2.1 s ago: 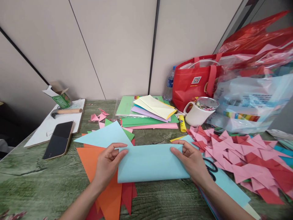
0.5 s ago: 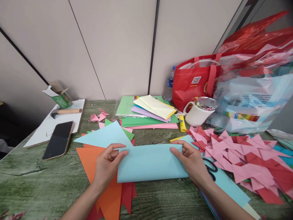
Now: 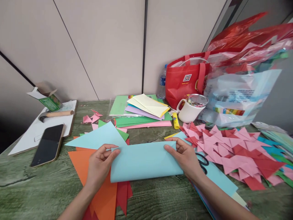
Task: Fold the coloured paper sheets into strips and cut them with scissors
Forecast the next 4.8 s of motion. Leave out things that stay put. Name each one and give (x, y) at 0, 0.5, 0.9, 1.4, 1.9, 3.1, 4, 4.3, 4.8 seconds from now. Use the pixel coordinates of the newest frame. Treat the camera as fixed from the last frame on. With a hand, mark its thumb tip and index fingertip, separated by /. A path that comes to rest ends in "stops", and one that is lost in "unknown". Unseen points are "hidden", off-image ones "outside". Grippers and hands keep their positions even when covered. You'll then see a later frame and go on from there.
light blue paper sheet: (146, 161) (146, 161) (145, 161) (146, 161) (146, 161) (142, 168) (141, 169) (141, 170) (142, 178)
left hand: (120, 150)/(116, 150) (121, 149)/(116, 149) (122, 149)/(117, 149) (121, 150)/(117, 150) (121, 150)/(117, 150) (122, 154)/(117, 158) (120, 160)/(128, 163) (128, 164)/(136, 160) (137, 177)/(134, 171)
right hand: (165, 145)/(166, 142) (167, 143)/(165, 143) (167, 143)/(165, 145) (167, 143)/(165, 145) (166, 144)/(165, 145) (161, 150)/(160, 152) (157, 152)/(154, 155) (151, 161)/(150, 155) (145, 174)/(141, 173)

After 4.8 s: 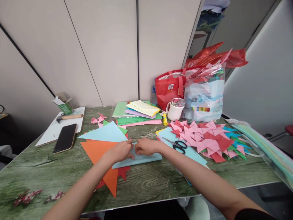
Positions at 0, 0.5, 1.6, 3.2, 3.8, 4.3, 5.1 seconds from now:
light blue paper sheet: (137, 158) (136, 152) (139, 154) (134, 157) (133, 137) (141, 103) (143, 106)
light blue paper sheet: (105, 133) (105, 133) (105, 133) (105, 133) (104, 133) (105, 134) (134, 131)
left hand: (133, 157)/(131, 154) (134, 168)/(134, 150) (134, 169)/(134, 151) (120, 174)/(124, 153) (101, 143)/(110, 136) (101, 142)/(109, 138) (120, 143)/(128, 136)
right hand: (139, 155)/(137, 155) (138, 164)/(138, 164) (161, 164)/(162, 165) (161, 164)/(158, 160) (154, 135)/(151, 136) (149, 109)/(144, 108) (144, 130)/(144, 129)

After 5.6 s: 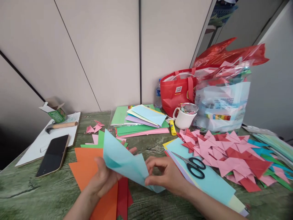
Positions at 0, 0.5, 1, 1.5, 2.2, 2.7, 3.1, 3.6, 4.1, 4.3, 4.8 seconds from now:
light blue paper sheet: (127, 164) (134, 165) (136, 161) (140, 167) (144, 167) (141, 167) (141, 166) (142, 165) (143, 162) (142, 162) (142, 158)
left hand: (97, 157)/(130, 144) (119, 159)/(121, 150) (119, 156)/(116, 142) (121, 169)/(133, 161) (121, 175)/(129, 175) (126, 167)/(129, 152) (138, 194)/(147, 175) (132, 190)/(151, 176) (126, 189)/(148, 176) (126, 191)/(147, 177) (127, 171)/(117, 148)
right hand: (143, 183)/(148, 178) (154, 148)/(157, 146) (154, 153)/(151, 149) (154, 161)/(144, 159) outside/(155, 182) (159, 164)/(162, 162) (159, 162)/(158, 148) (159, 162)/(156, 158) (161, 161)/(159, 156) (161, 160)/(159, 155) (161, 156)/(166, 145)

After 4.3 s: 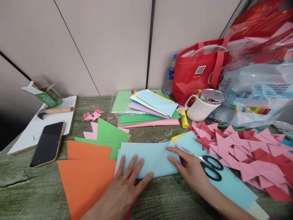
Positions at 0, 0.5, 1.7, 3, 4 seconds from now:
left hand: (128, 186)/(153, 174) (130, 169)/(118, 141) (129, 171)/(143, 156) (134, 170)/(147, 160) (135, 167)/(146, 158)
right hand: (169, 157)/(166, 149) (172, 155)/(176, 139) (169, 160)/(168, 142) (166, 155)/(163, 152) (168, 152)/(165, 146)

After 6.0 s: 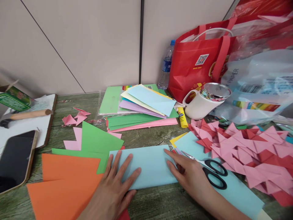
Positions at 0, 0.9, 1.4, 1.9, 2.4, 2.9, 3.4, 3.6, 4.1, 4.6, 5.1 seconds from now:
light blue paper sheet: (143, 167) (142, 169) (142, 170) (142, 170) (143, 169) (143, 168) (143, 169) (144, 171) (149, 179) (147, 186) (147, 190)
left hand: (129, 182)/(142, 170) (129, 184)/(141, 171) (129, 186)/(141, 172) (130, 187)/(141, 172) (130, 185)/(141, 171) (130, 184)/(141, 171) (131, 185)/(141, 171) (135, 189)/(141, 171) (146, 177)/(147, 163) (145, 182)/(151, 165) (143, 186)/(148, 162)
right hand: (169, 161)/(163, 151) (169, 161)/(165, 148) (169, 162)/(166, 148) (169, 162)/(166, 148) (170, 160)/(165, 148) (169, 160)/(165, 147) (169, 160)/(165, 148) (169, 160)/(164, 149) (167, 159)/(163, 157) (156, 166)/(149, 161) (146, 191)/(147, 186)

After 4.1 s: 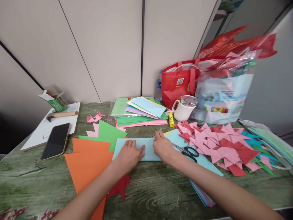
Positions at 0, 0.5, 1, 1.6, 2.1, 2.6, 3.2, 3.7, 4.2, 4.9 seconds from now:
light blue paper sheet: (143, 149) (141, 153) (141, 152) (141, 154) (142, 154) (141, 155) (136, 155) (133, 144) (142, 92) (143, 107)
orange folded paper triangle: (90, 174) (90, 174) (90, 174) (90, 174) (90, 174) (90, 174) (90, 174) (92, 177) (106, 167) (121, 151)
left hand: (142, 153)/(143, 146) (141, 158)/(146, 147) (139, 160)/(144, 146) (141, 163)/(144, 146) (141, 163)/(144, 147) (121, 163)/(133, 150) (108, 161)/(113, 144) (97, 165)/(100, 156) (101, 149)/(93, 151) (119, 139)/(114, 139)
right hand: (157, 144)/(155, 145) (149, 147)/(144, 145) (141, 161)/(142, 160) (154, 166)/(154, 166) (165, 167)/(165, 166) (164, 167)/(165, 167) (164, 163)/(156, 159) (156, 147)/(148, 146) (159, 100)/(152, 96) (139, 142)/(139, 136)

